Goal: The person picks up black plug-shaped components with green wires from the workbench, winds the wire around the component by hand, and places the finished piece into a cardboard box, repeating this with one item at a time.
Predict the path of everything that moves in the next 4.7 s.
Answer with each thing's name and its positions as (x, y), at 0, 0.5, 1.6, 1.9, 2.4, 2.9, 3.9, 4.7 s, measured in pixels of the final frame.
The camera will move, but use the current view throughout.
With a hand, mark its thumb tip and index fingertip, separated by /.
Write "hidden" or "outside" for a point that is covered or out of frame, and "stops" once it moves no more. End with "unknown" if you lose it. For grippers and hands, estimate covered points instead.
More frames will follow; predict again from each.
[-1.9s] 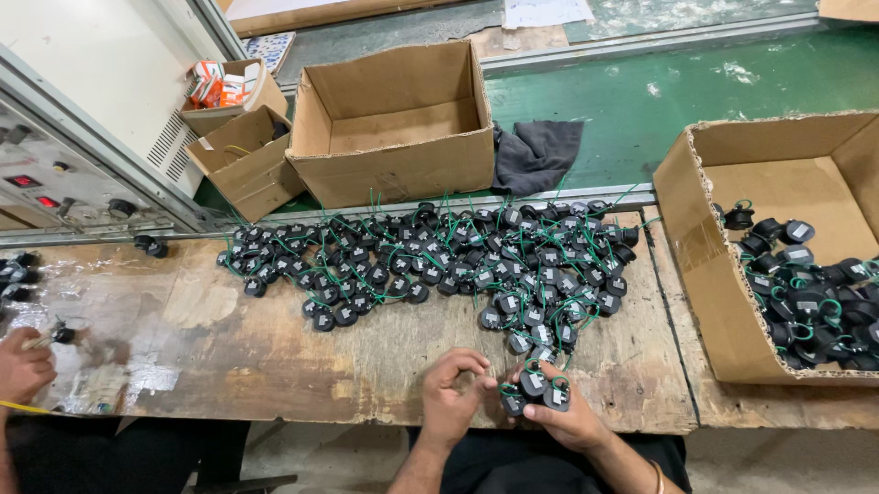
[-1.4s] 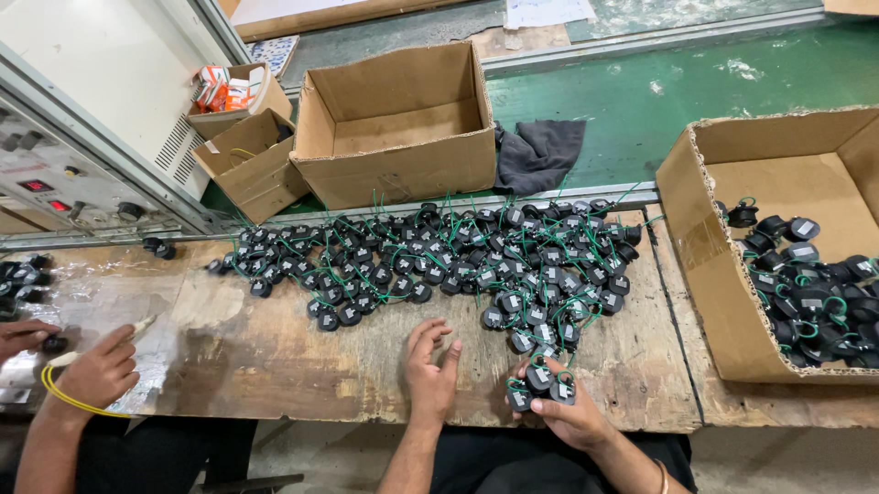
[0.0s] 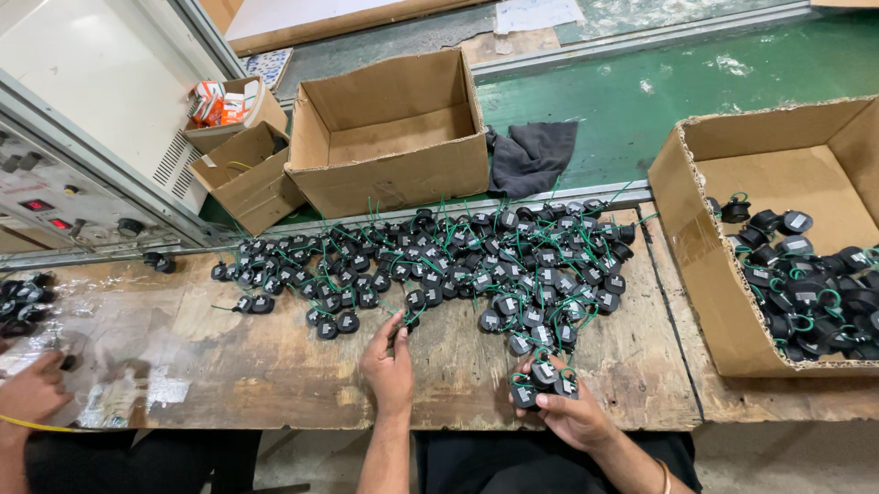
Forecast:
black plug component with green wire: (401, 327) (443, 360) (518, 379) (523, 376) (505, 385) (504, 383) hidden hidden
black plug component with green wire: hidden (409, 327) (409, 327) (409, 327) (409, 327) (403, 349) (516, 395) (518, 396)
left hand: (402, 331)/(398, 314) (440, 366)/(436, 357) (502, 388)/(482, 387) (410, 352)/(395, 324) (427, 355)/(408, 333) (420, 348)/(402, 328) (510, 383)/(514, 376) (510, 389)/(497, 378)
right hand: (540, 400)/(529, 370) (560, 379)/(546, 343) (536, 408)/(532, 365) (548, 392)/(535, 347) (535, 401)/(514, 351) (537, 400)/(514, 352) (526, 408)/(508, 354) (532, 407)/(517, 354)

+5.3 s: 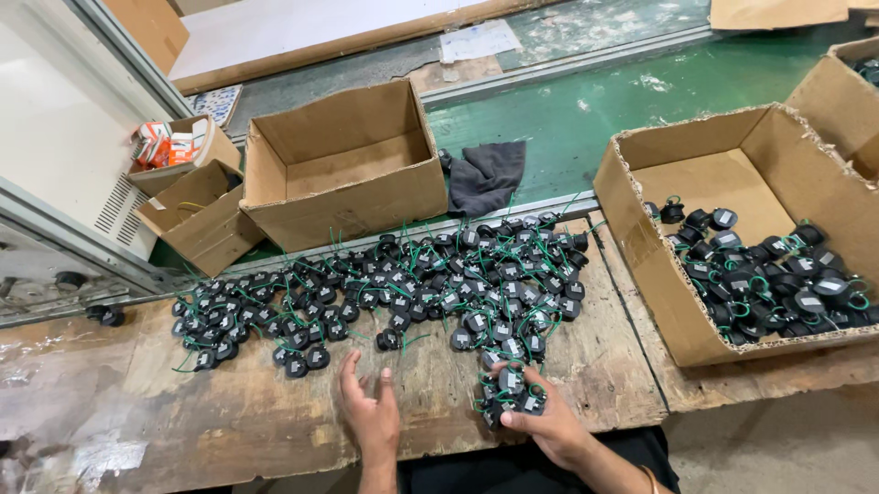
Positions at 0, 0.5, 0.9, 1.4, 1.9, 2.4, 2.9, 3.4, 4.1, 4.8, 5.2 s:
bunch of black components with green wires: (511, 395) (688, 318) hidden hidden hidden hidden hidden hidden hidden hidden hidden
black plug component with green wire: (389, 339) (389, 339) (389, 339) (381, 375) (476, 412) (476, 425) (483, 409) (476, 440) (481, 430) stops
black plug component with green wire: hidden hidden hidden hidden hidden hidden hidden hidden (311, 366) (348, 354) (348, 354)
left hand: (386, 372)/(356, 353) (413, 373)/(376, 335) (415, 373)/(383, 336) (397, 372)/(377, 363) (481, 397)/(477, 386) (490, 412)/(478, 404) (492, 411)/(477, 407) (324, 336)/(311, 328) (389, 342)/(362, 331) (408, 344)/(409, 339) (396, 347)/(407, 339)
right hand: (502, 419)/(496, 369) (682, 351)/(680, 284) (722, 214)/(713, 187) (498, 421)/(484, 403) (485, 427)/(474, 401) (485, 441)/(484, 421) (488, 427)/(492, 412) (480, 449)/(469, 431) (474, 445)/(467, 428) (474, 441)/(464, 421) (479, 436)/(456, 393)

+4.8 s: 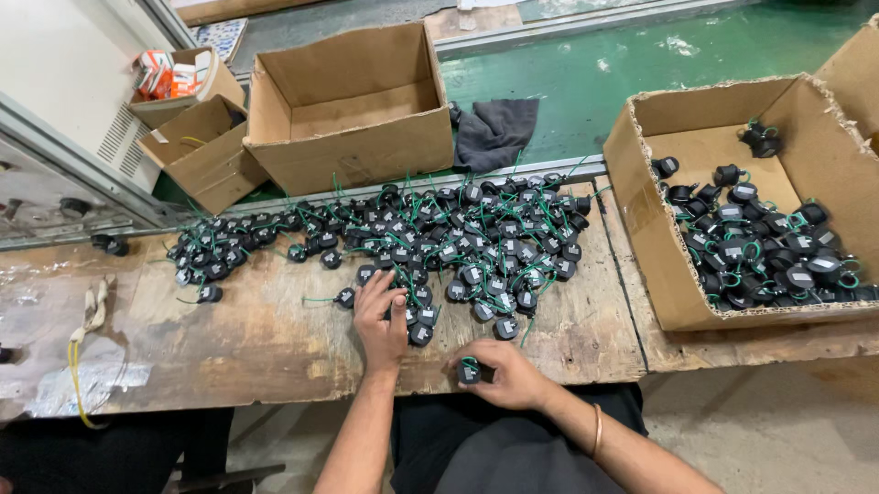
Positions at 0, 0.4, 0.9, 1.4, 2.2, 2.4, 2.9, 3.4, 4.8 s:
black plug component with green wire: hidden hidden (396, 338) (393, 357) (494, 367) (489, 364) (504, 355) hidden hidden
black plug component with green wire: (420, 333) (420, 333) (420, 333) (420, 333) (420, 333) (420, 333) (420, 333) (499, 391) (522, 379)
left hand: (405, 290)/(406, 287) (393, 290)/(404, 285) (382, 330)/(381, 317) (405, 342)/(396, 339) (477, 377)/(480, 365) (479, 371)/(471, 361) (435, 343)/(423, 324) (489, 372)/(484, 361) (435, 362)/(435, 353)
right hand: (461, 384)/(453, 366) (466, 380)/(448, 340) (480, 378)/(453, 354) (479, 378)/(458, 362) (478, 386)/(475, 367) (475, 376)/(477, 356) (489, 372)/(488, 342) (483, 421)/(477, 373) (498, 394)/(490, 361)

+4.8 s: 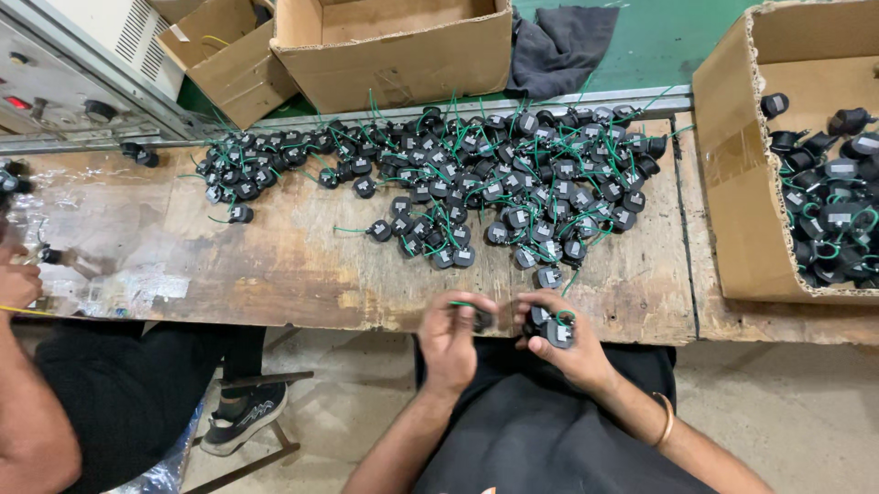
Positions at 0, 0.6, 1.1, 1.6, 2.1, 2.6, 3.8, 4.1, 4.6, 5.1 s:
black plug component with green wire: (559, 332) (544, 357) (611, 377) hidden hidden hidden hidden hidden hidden hidden
black plug component with green wire: (479, 318) (521, 347) (578, 363) hidden hidden hidden hidden hidden hidden hidden
black plug component with green wire: (379, 231) (379, 231) (379, 231) (379, 231) (379, 231) (383, 253) (538, 365) (539, 360) (544, 344) hidden
black plug component with green wire: hidden hidden hidden hidden hidden hidden hidden (402, 234) (522, 330) (543, 338)
left hand: (470, 307)/(471, 298) (523, 345)/(510, 338) (476, 309)/(462, 300) (476, 298)/(466, 294) (404, 275)/(385, 261) (395, 242)/(390, 232) (397, 262)/(397, 252) (398, 253)/(406, 235) (498, 307)/(496, 296) (531, 347)/(532, 335)
right hand: (533, 345)/(526, 310) (512, 369)/(516, 337) (576, 375)/(568, 346) (807, 295)/(815, 273) (795, 279)/(804, 271) (541, 350)/(539, 321) (517, 377)/(513, 356) (526, 366)/(516, 340) (524, 356)/(527, 311) (530, 354)/(533, 324)

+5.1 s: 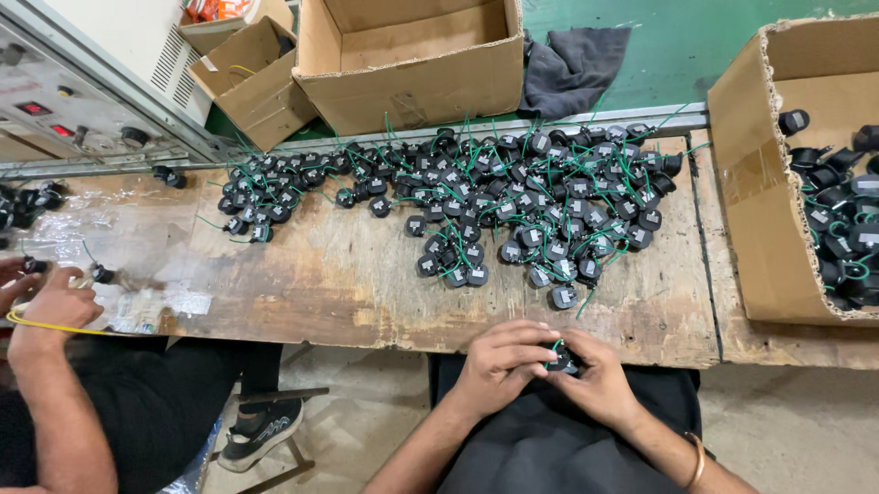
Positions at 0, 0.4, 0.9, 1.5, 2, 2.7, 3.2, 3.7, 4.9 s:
black plug component with green wire: (558, 358) (546, 377) (559, 368) (563, 367) hidden hidden hidden hidden hidden
black plug component with green wire: (427, 265) (427, 265) (427, 265) (417, 294) (549, 372) (549, 371) (541, 364) (541, 368) (536, 370)
left hand: (546, 368)/(547, 356) (528, 356)/(515, 348) (441, 294)/(428, 275) (438, 291)/(425, 286) (548, 368)/(545, 356) (543, 374)/(544, 363) (547, 371)/(530, 358) (540, 366)/(532, 358) (536, 361)/(528, 357)
right hand: (546, 374)/(548, 343) (532, 389)/(536, 363) (541, 377)/(538, 351) (545, 369)/(534, 362) (541, 388)/(538, 357) (540, 392)/(541, 369) (537, 389)/(535, 362) stops

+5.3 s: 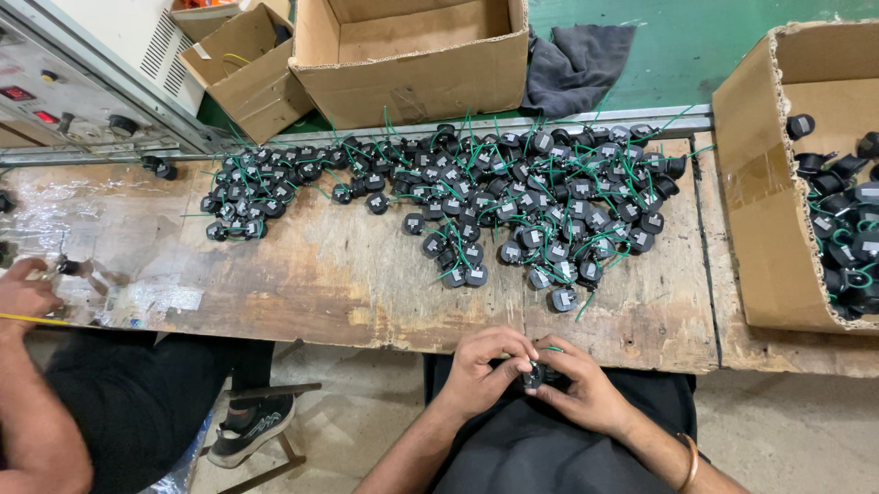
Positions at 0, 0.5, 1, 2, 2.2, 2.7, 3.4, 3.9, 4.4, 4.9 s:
black plug component with green wire: (533, 375) (537, 370) (535, 373) hidden hidden (402, 266) stops
black plug component with green wire: hidden hidden hidden hidden hidden (490, 292) (550, 348) (581, 353) (593, 345) (584, 349)
black plug component with green wire: (413, 224) (413, 224) (413, 224) (413, 224) (413, 224) (413, 224) (413, 224) (424, 236) (436, 249) (560, 338)
left hand: (531, 362)/(523, 359) (537, 375)/(524, 362) (536, 362)/(529, 352) (449, 265)/(442, 243) (449, 264)/(436, 240) (486, 286)/(486, 280) (552, 345)/(534, 333) (441, 231)/(440, 217) (446, 246)/(448, 233) (555, 314)/(562, 308)
right hand: (531, 393)/(526, 361) (535, 390)/(531, 358) (535, 381)/(529, 352) (550, 354)/(546, 337) (550, 356)/(544, 338) (552, 363)/(546, 321) (539, 360)/(545, 331) (544, 361)/(563, 347) (557, 356)/(555, 329) (549, 359)/(555, 319)

